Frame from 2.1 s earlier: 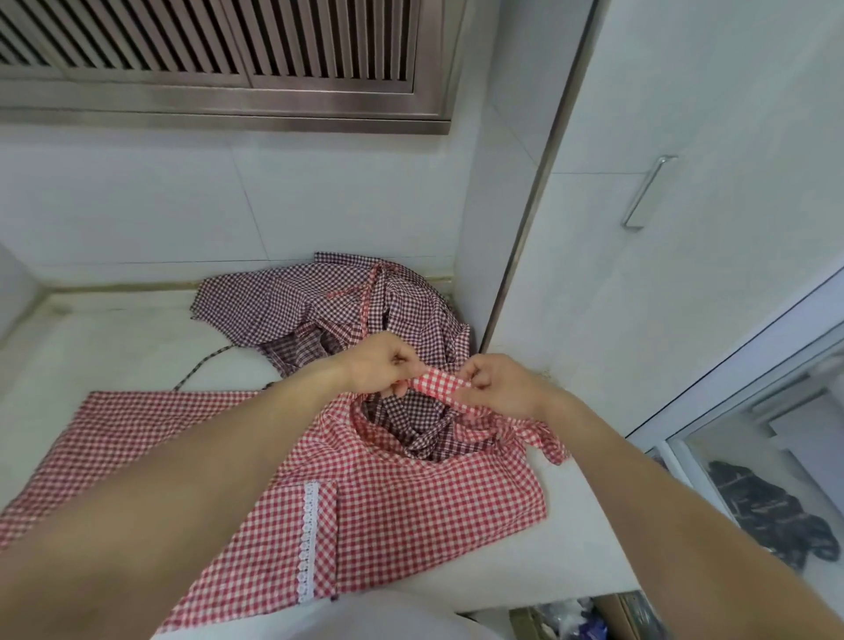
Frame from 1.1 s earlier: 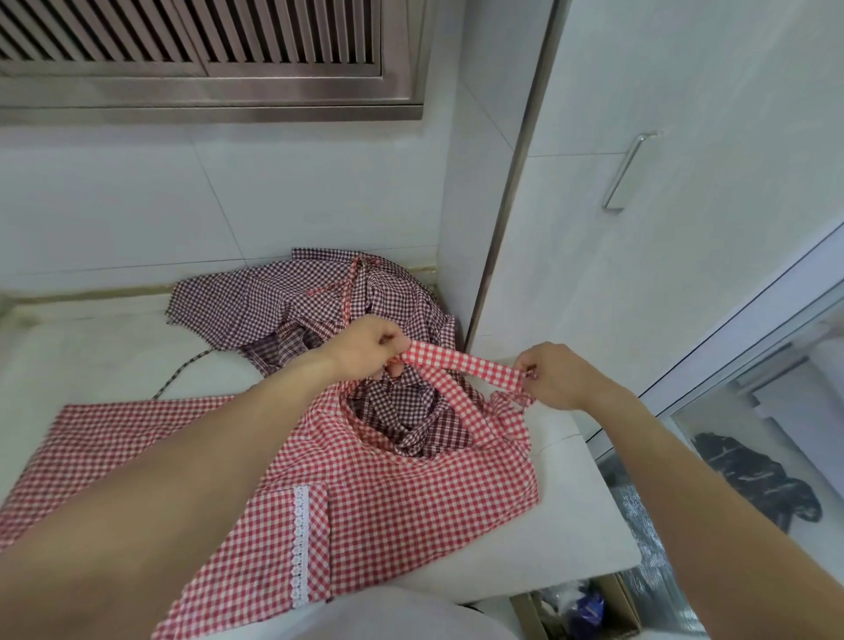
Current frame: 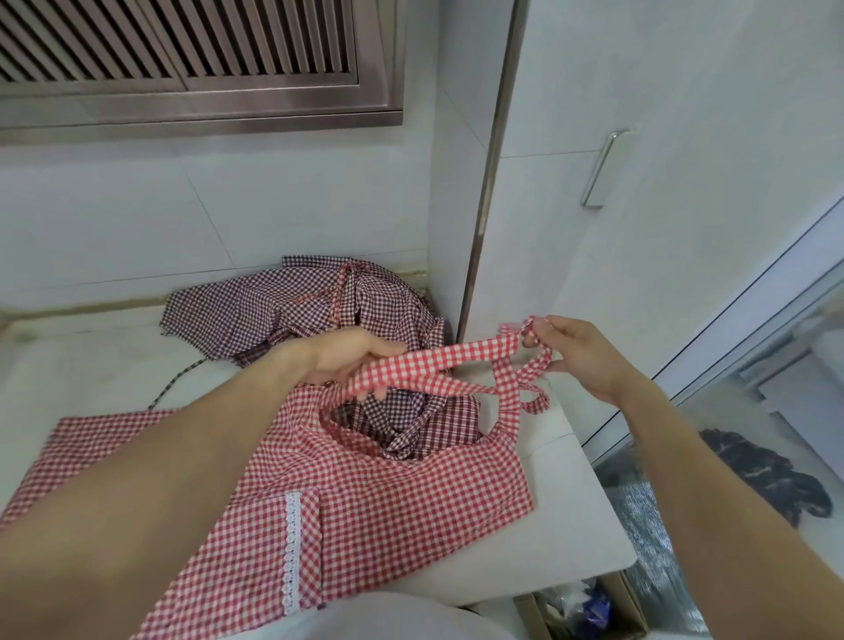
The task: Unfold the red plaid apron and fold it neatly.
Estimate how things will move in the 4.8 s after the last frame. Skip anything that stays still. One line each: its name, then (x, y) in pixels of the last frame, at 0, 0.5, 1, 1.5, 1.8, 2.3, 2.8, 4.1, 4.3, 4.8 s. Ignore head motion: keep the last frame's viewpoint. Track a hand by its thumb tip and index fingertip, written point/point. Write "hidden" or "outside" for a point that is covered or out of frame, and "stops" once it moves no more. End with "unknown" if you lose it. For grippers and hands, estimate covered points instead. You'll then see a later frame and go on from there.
red plaid apron: (293, 491) (305, 490) (308, 491) (306, 488) (309, 488) (310, 487) (314, 485) (317, 485) (312, 487) (303, 490)
left hand: (409, 353)/(405, 383) (493, 382)/(475, 399) (487, 332)/(468, 347) (487, 343)/(474, 356) (477, 325)/(477, 338) (498, 312)/(478, 325) (472, 288)/(470, 302) (491, 304)/(481, 306) (485, 315)/(466, 317) (416, 387)/(405, 384)
right hand: (530, 316)/(518, 340) (508, 321)/(511, 325) (556, 335)/(567, 321) (554, 301)/(544, 304) (535, 318)/(537, 310) (538, 324)/(528, 301) (506, 331)/(494, 323) (516, 312)/(511, 311) (552, 348)/(556, 352) (588, 352)/(593, 366)

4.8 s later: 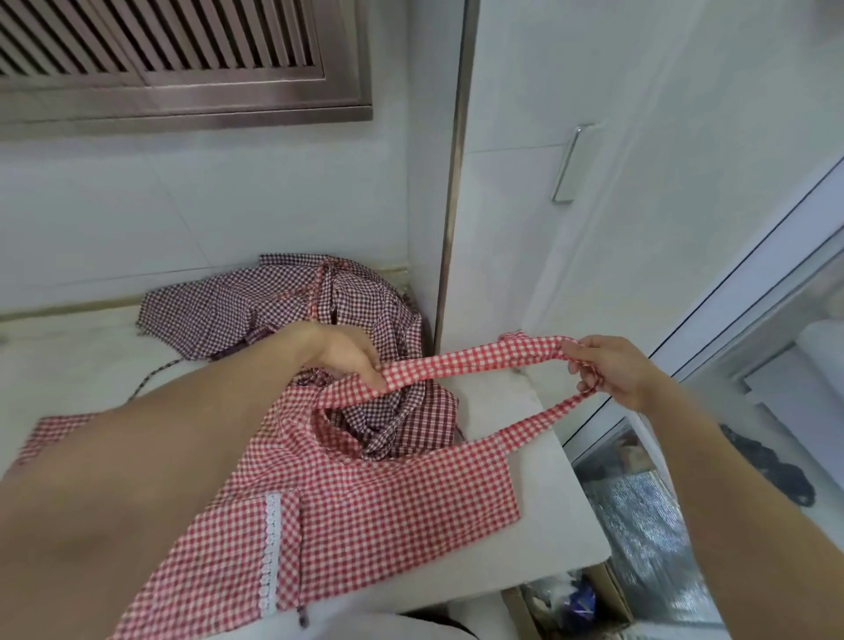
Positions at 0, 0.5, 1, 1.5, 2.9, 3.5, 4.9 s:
red plaid apron: (280, 491) (284, 500) (276, 493) (276, 493) (318, 529) (308, 502) (297, 509)
left hand: (388, 386)/(378, 383) (306, 423)/(306, 413) (294, 549)/(262, 476) (277, 585)/(243, 493) (173, 639)/(160, 620) (62, 552)/(43, 568) (28, 516)/(30, 535)
right hand: (561, 348)/(567, 362) (561, 382)/(571, 378) (315, 484)/(321, 441) (259, 615)/(277, 537) (344, 572)/(371, 560) (326, 455)/(358, 447) (218, 554)/(250, 471)

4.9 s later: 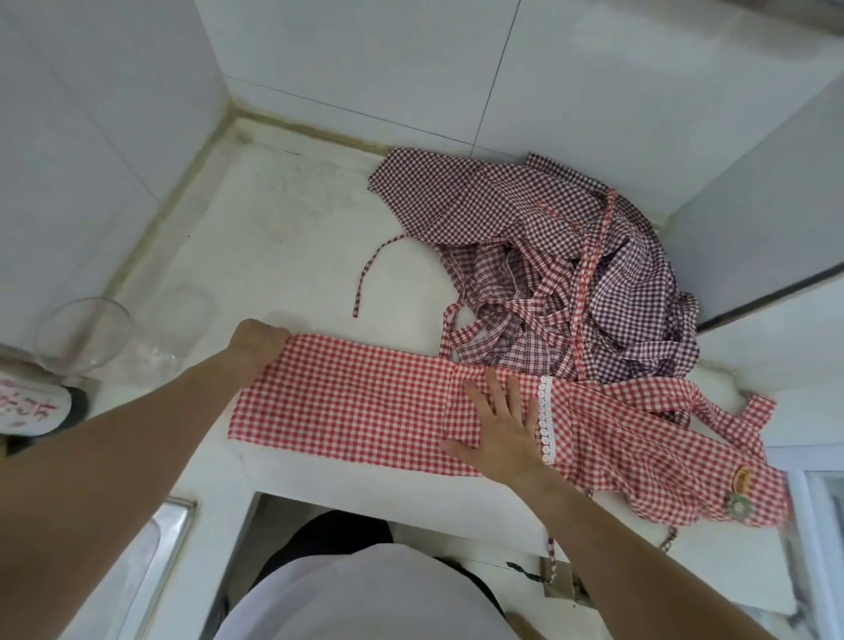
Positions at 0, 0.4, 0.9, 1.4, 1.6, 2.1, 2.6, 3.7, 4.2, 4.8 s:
red plaid apron: (481, 422) (459, 419) (459, 419) (459, 419) (459, 419) (466, 428) (441, 420) (444, 411) (442, 412) (445, 428)
left hand: (285, 330)/(279, 346) (398, 367)/(397, 324) (422, 403)/(405, 359) (467, 427)/(453, 369) (515, 446)/(486, 391) (496, 454)/(468, 394) (481, 448)/(440, 386) (467, 425)/(450, 387) (470, 431)/(452, 393) (471, 443)/(449, 405)
right hand: (439, 440)/(468, 376) (411, 437)/(453, 372) (493, 441)/(507, 401) (581, 455)/(576, 421) (620, 451)/(640, 422) (691, 458)/(672, 451) (701, 464)/(679, 429) (755, 536)/(765, 541) (835, 530)/(833, 507) (820, 492)/(816, 488)

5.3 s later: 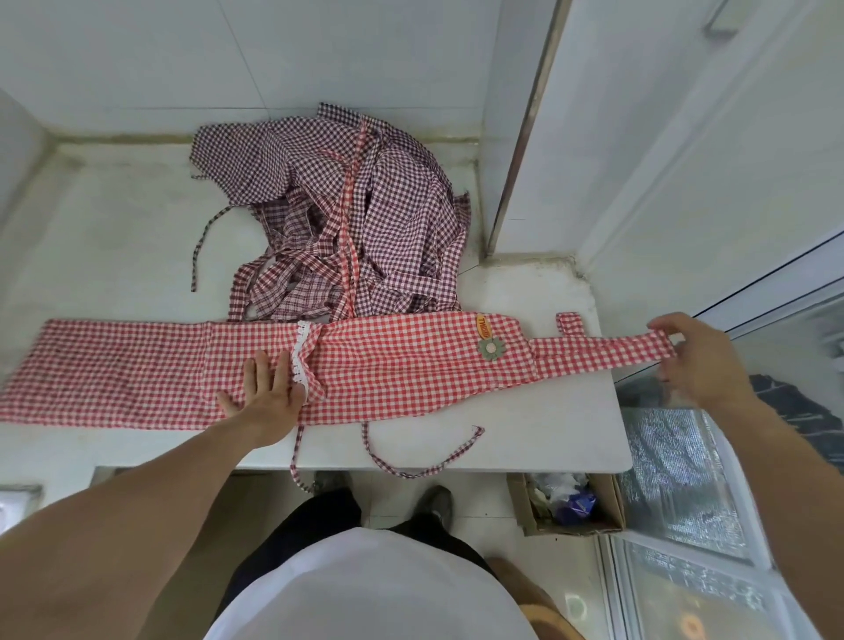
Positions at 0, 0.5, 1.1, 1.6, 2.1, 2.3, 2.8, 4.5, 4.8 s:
red plaid apron: (280, 372) (277, 371) (269, 372) (277, 368) (277, 368) (277, 368) (270, 354) (338, 554) (320, 452)
left hand: (300, 383)/(282, 353) (302, 383)/(282, 352) (294, 411)/(282, 354) (273, 421)/(275, 366) (231, 411)/(267, 363) (223, 401)/(245, 356) (137, 372)/(165, 352) (210, 519)/(194, 519) (222, 422)/(210, 431)
right hand: (668, 364)/(649, 336) (664, 362)/(656, 347) (668, 361)/(670, 332) (386, 400)/(390, 371) (343, 409)/(359, 357) (347, 393)/(357, 350) (412, 376)/(402, 342) (532, 541)/(510, 554) (408, 444)/(449, 442)

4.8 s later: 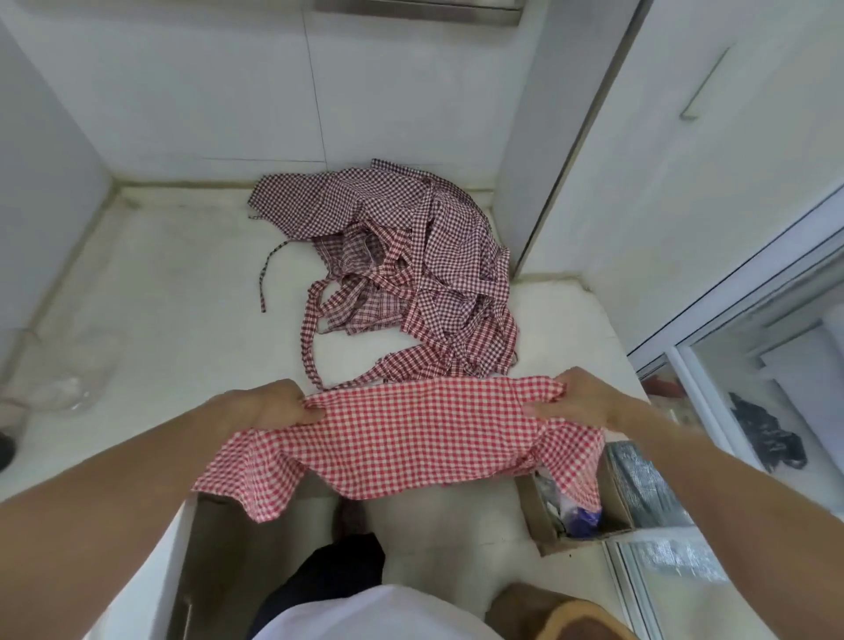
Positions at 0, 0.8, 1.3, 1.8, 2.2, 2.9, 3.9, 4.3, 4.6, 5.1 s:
red plaid apron: (415, 433) (389, 397) (376, 400) (374, 403) (370, 395) (402, 387) (408, 385) (400, 390) stops
left hand: (329, 410)/(312, 423) (276, 339)/(267, 317) (295, 361)/(258, 342) (397, 362)/(379, 321) (421, 388)/(396, 340) (417, 387)/(397, 340) (426, 384)/(397, 343) (436, 367)/(390, 341) (429, 367)/(387, 339) (424, 371)/(382, 338)
right hand: (514, 400)/(530, 408) (491, 345)/(505, 360) (475, 342)/(491, 346) (466, 343)/(478, 341) (534, 367)/(533, 368) (655, 353)/(645, 359) (678, 304)/(674, 303) (671, 334)/(665, 337) (674, 336)/(688, 334) (489, 375)/(487, 364)

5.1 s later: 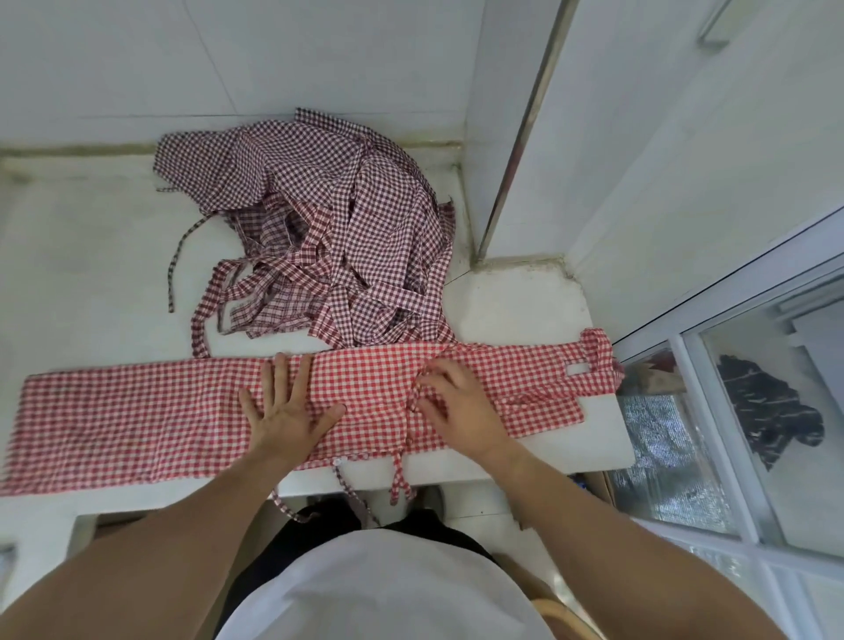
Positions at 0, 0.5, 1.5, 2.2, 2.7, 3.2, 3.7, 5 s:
red plaid apron: (332, 406) (332, 406) (332, 406) (342, 403) (336, 407) (335, 426) (337, 425) (346, 434)
left hand: (343, 400)/(301, 353) (334, 401)/(296, 352) (202, 433)/(206, 405) (182, 428)/(196, 357) (176, 420)/(168, 383) (120, 465)/(132, 450) (48, 498)/(79, 452) (281, 449)/(264, 394)
right hand: (426, 401)/(429, 382) (581, 376)/(598, 347) (367, 406)/(369, 391) (388, 374)/(371, 349) (380, 375)/(376, 353) (386, 414)/(375, 402) (381, 418)/(373, 401) (423, 481)/(396, 447)

